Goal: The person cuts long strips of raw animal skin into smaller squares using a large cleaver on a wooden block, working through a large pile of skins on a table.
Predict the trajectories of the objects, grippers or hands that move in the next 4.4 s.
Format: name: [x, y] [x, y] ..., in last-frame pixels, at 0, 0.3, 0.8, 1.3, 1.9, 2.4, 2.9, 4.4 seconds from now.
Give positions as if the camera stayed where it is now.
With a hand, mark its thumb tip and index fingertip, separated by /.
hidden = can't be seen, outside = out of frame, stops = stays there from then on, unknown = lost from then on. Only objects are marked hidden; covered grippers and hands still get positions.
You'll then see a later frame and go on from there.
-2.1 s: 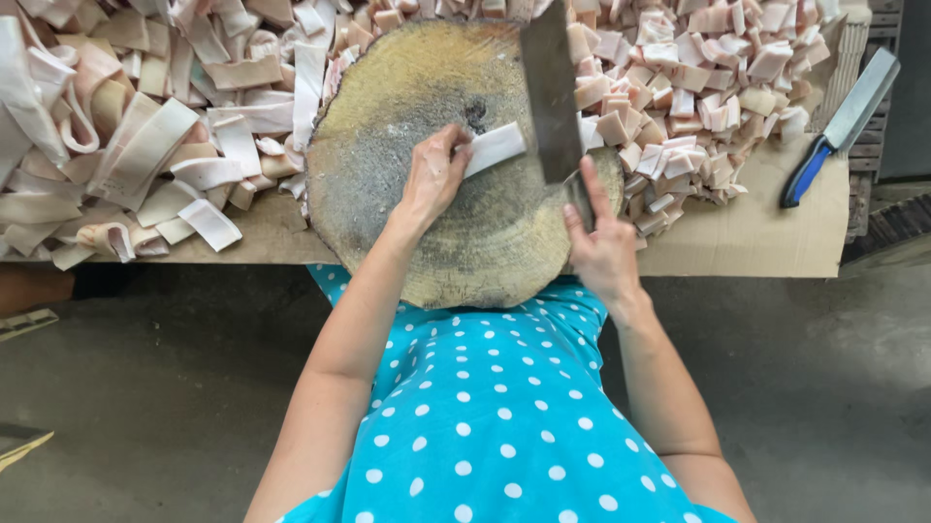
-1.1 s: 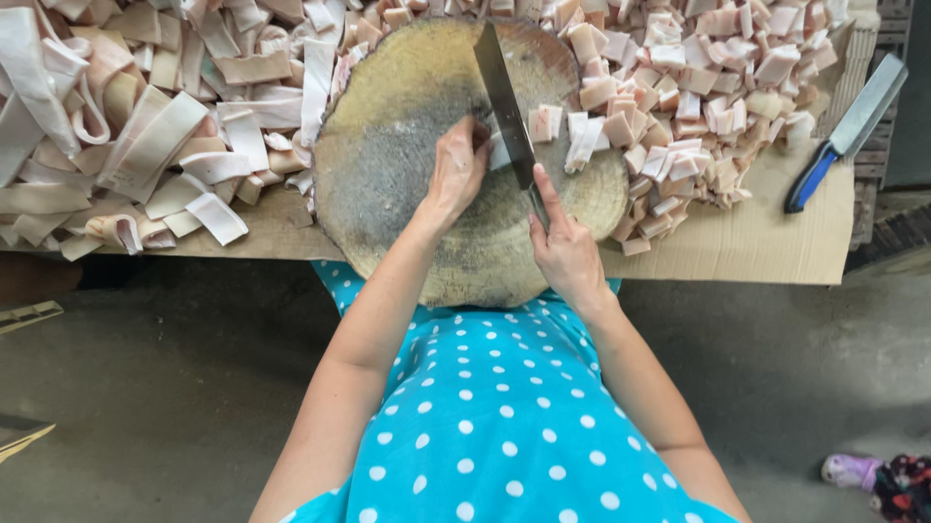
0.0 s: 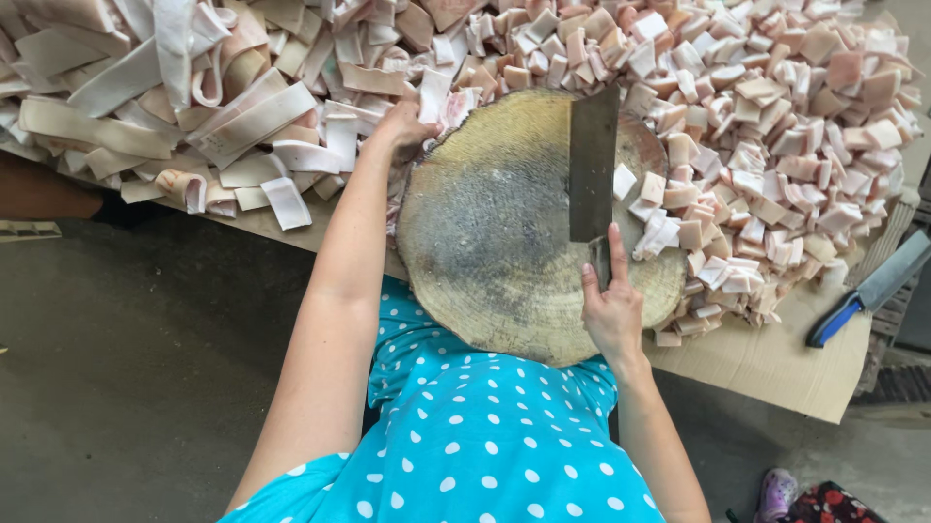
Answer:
large cleaver: [592, 177] [599, 177] [600, 177] [601, 170] [603, 173] [604, 181] [618, 188] [652, 227]
tapered white skin strip: [432, 99] [426, 87] [531, 208] stops
long beige skin strip: hidden hidden hidden hidden [531, 177] [551, 180] stops
red-streaked fatty skin strip: hidden hidden hidden hidden [488, 224] [504, 197] [457, 181] [474, 214]
left hand: [443, 131]/[419, 105] [431, 103]/[433, 112] [483, 122]/[484, 67] [457, 95]/[459, 55] [516, 148]/[506, 124] [482, 217]/[481, 160] [488, 225]/[494, 209] [509, 167]/[494, 140]
right hand: [585, 268]/[620, 224] [589, 269]/[628, 225] [587, 267]/[627, 223] [589, 264]/[629, 220] [591, 267]/[634, 222] [589, 273]/[629, 228] [609, 278]/[650, 233] [634, 315]/[679, 276]

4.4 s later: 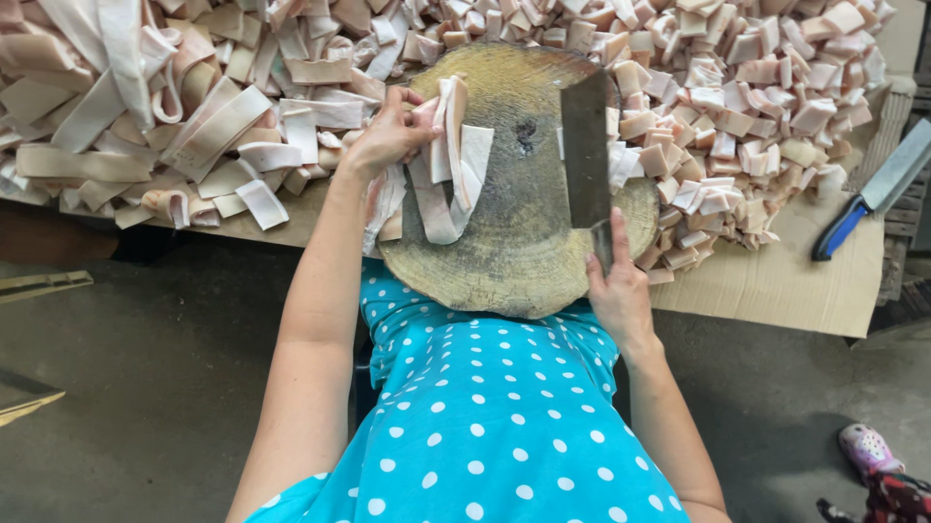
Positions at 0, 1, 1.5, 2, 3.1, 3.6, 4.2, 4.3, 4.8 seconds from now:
large cleaver: [588, 160] [644, 123] [609, 130] [580, 138] [558, 119] [632, 136] [627, 140] [625, 136] [621, 133]
tapered white skin strip: [471, 171] [471, 171] [471, 171] [471, 171] [472, 165] [528, 169] [558, 134] [571, 138] [542, 152]
pink skin strip: [425, 116] [567, 160] [554, 157] [551, 164] hidden hidden hidden hidden hidden
curled pale skin strip: [441, 138] [420, 130] stops
left hand: [441, 131]/[423, 107] [543, 156]/[537, 143] [537, 156]/[532, 144] [540, 150]/[535, 140] [486, 144]/[474, 108] [545, 144]/[544, 112] [538, 163]/[542, 155] [563, 139]/[562, 134] [506, 154]/[493, 136]
right hand: [588, 253]/[623, 205] [633, 230]/[670, 183] [610, 224]/[641, 172] [586, 239]/[609, 184] [567, 232]/[594, 183] [626, 226]/[666, 181] [620, 230]/[658, 184] [619, 231]/[658, 185] [615, 228]/[649, 180]

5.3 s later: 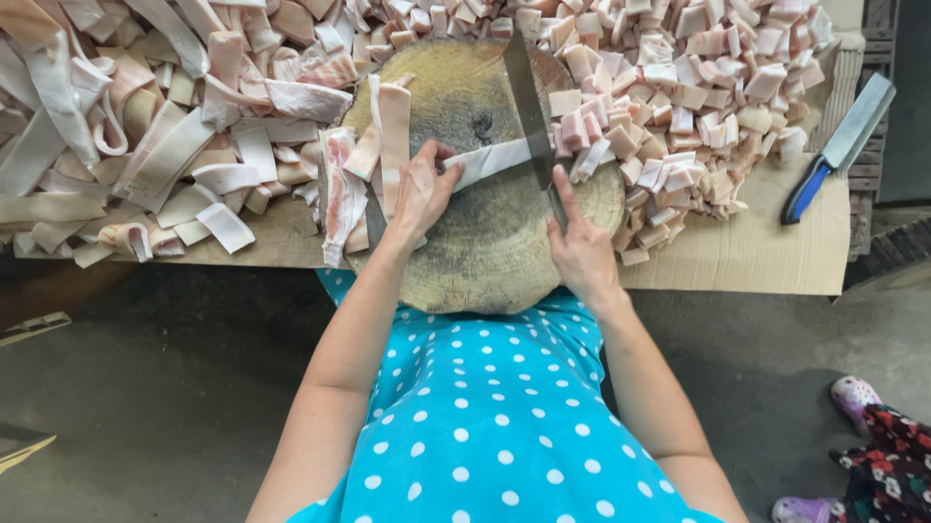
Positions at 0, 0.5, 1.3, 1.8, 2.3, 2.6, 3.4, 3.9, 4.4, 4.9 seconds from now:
large cleaver: [531, 119] [527, 95] [547, 129] [533, 124] [554, 93] [537, 118] [562, 128] [561, 120] [525, 119] [538, 89]
tapered white skin strip: [495, 158] [490, 153] [509, 159] [516, 162] [519, 161] [508, 163] hidden hidden hidden hidden
curled pale skin strip: [365, 147] [365, 147] [365, 147] [365, 147] [365, 147] [365, 147] [368, 109] [502, 148] [489, 157] [497, 158]
left hand: [460, 163]/[448, 155] [467, 157]/[457, 149] [495, 155]/[491, 145] [504, 156]/[498, 147] [493, 146]/[489, 132] [503, 161]/[499, 148] [380, 126]/[372, 108] [474, 158]/[469, 143] [461, 157]/[458, 150] [474, 160]/[473, 159]
right hand: [547, 217]/[562, 162] [539, 212]/[560, 157] [567, 222]/[586, 168] [547, 221]/[565, 167] [553, 220]/[590, 172] [558, 211]/[580, 156] [571, 220]/[599, 173] [571, 218]/[597, 169] [539, 217]/[555, 161] [544, 210]/[576, 161]

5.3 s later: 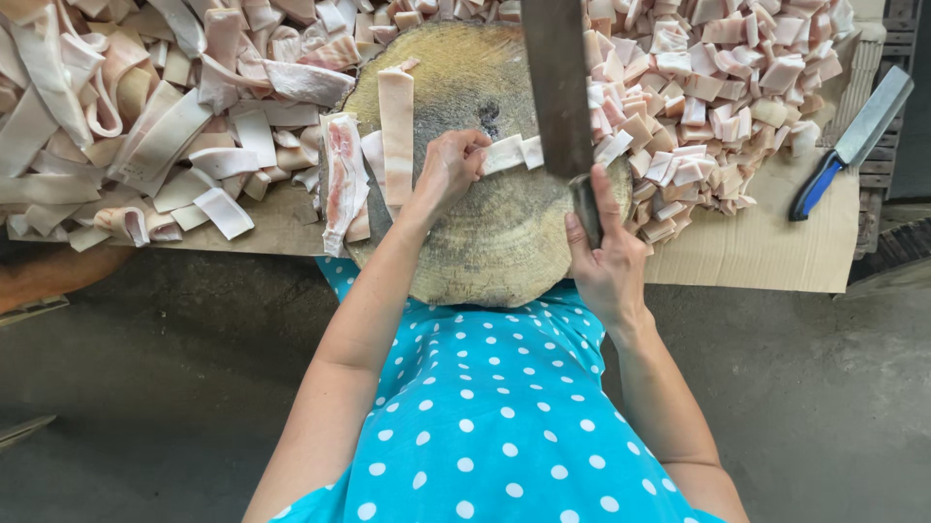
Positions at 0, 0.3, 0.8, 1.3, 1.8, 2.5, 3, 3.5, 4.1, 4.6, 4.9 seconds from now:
large cleaver: [559, 93] [505, 124] [517, 99] [580, 127] [566, 117] [549, 92] [524, 112] [573, 77] [563, 82] [588, 78] [504, 123]
long beige skin strip: [397, 137] [397, 137] [397, 137] [484, 90] [486, 144] [486, 141] [482, 157] [494, 153] [503, 158] [500, 154] [493, 158]
left hand: [482, 150]/[487, 146] [483, 151]/[479, 150] [402, 157]/[377, 131] [446, 143]/[455, 109] [458, 181]/[449, 122] [447, 159]/[444, 144] [451, 162]/[447, 152] [465, 159]/[461, 148] [480, 159]/[476, 154] [481, 157]/[484, 148] [481, 158]/[477, 151]
right hand: [569, 217]/[605, 164] [526, 227]/[540, 172] [538, 233]/[565, 180] [587, 220]/[619, 172] [577, 222]/[604, 173] [567, 201]/[592, 143] [543, 213]/[564, 156] [563, 210]/[605, 164] [556, 217]/[598, 172] [581, 220]/[630, 173] [530, 223]/[543, 164]

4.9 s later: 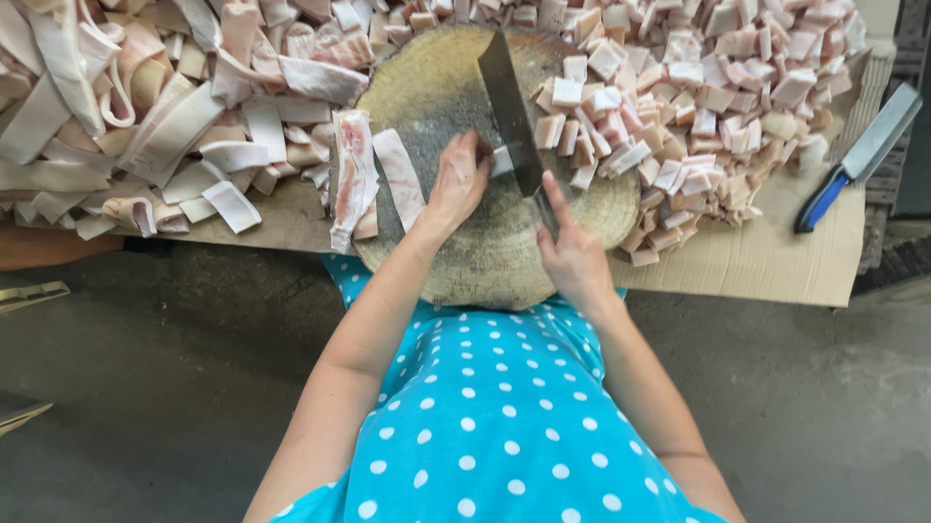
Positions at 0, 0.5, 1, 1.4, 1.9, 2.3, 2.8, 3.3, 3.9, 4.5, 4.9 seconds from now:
large cleaver: [512, 125] [493, 141] [569, 138] [591, 90] [547, 115] [512, 123] [552, 90] [575, 120] [545, 125] [549, 117] [574, 133]
pale pink skin strip: [400, 177] [405, 192] [536, 137] [512, 148] [494, 161] [487, 158] [487, 164] [530, 163] [546, 158] hidden hidden
left hand: [487, 160]/[483, 153] [401, 159]/[386, 123] [489, 179]/[508, 166] [461, 160]/[458, 146] [457, 167]/[454, 152] [463, 167]/[461, 154] [470, 168]/[466, 158] [513, 167]/[515, 159] [520, 150]/[514, 138] [365, 159]/[359, 137] [353, 209]/[339, 196]
right hand: [535, 225]/[550, 167] [525, 249]/[545, 195] [579, 233]/[607, 178] [592, 215]/[632, 164] [564, 214]/[587, 160] [532, 228]/[547, 174] [551, 221]/[588, 178] [585, 216]/[613, 166] [555, 231]/[576, 178] [574, 248]/[598, 194] [591, 228]/[614, 181]

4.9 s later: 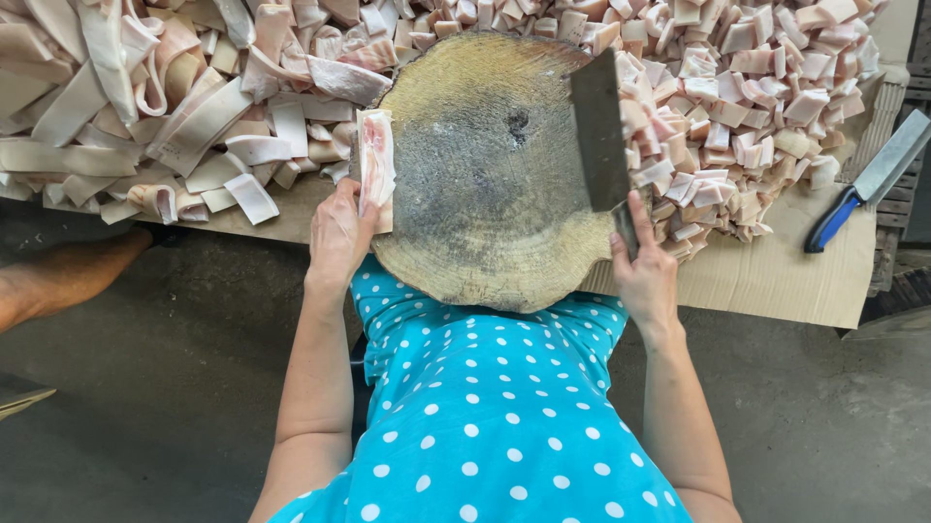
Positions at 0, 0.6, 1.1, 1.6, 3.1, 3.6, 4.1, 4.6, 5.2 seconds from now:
large cleaver: [601, 139] [622, 133] [622, 94] [705, 93] [565, 139] [540, 139] [526, 190] [650, 121] [701, 88]
red-streaked fatty skin strip: [375, 160] [560, 159] [554, 160] [558, 160] [538, 169] [529, 166] hidden hidden hidden
flat cream skin strip: [383, 212] [383, 212] [383, 212] [383, 212] [383, 212] [383, 212] [410, 161] [654, 126] [645, 138]
left hand: [376, 201]/[362, 187] [530, 157]/[519, 148] [513, 158]/[506, 155] [525, 158]/[519, 153] [516, 170]/[511, 163] [516, 164]/[511, 162] [389, 179]/[357, 151] [548, 155]/[559, 128] [526, 156]/[528, 136]
right hand: [612, 235]/[638, 190] [623, 232]/[655, 182] [603, 217]/[650, 172] [648, 224]/[721, 193] [573, 237]/[598, 188] [552, 237]/[572, 185] [568, 291]/[576, 243] [653, 219]/[686, 172] [679, 202]/[734, 153]

